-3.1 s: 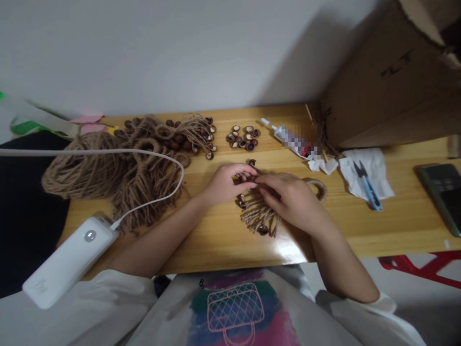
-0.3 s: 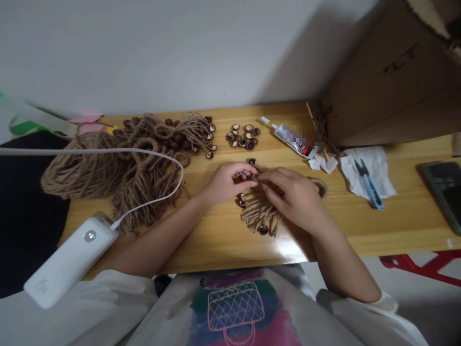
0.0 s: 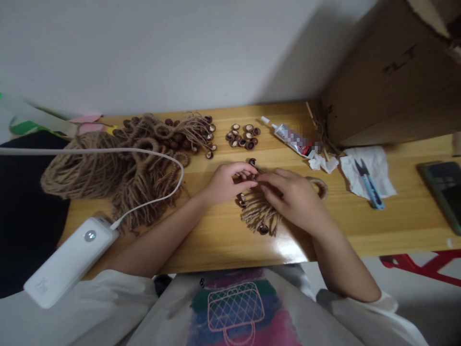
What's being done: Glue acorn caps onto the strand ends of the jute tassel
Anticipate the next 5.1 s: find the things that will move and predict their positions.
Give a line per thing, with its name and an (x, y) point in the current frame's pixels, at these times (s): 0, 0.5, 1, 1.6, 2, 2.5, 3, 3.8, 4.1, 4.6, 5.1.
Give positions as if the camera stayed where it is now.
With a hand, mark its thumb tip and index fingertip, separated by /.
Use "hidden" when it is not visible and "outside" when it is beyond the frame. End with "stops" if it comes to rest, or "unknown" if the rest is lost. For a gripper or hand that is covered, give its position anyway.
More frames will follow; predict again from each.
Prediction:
right hand: (265, 186)/(255, 182) (265, 186)/(256, 182) (264, 186)/(255, 182) (270, 181)/(261, 178) (275, 181)/(264, 177) (273, 183)/(257, 181) (270, 184)/(255, 180) (269, 185)/(254, 182) (269, 184)/(254, 184) (261, 182)/(253, 183) (262, 186)/(253, 183)

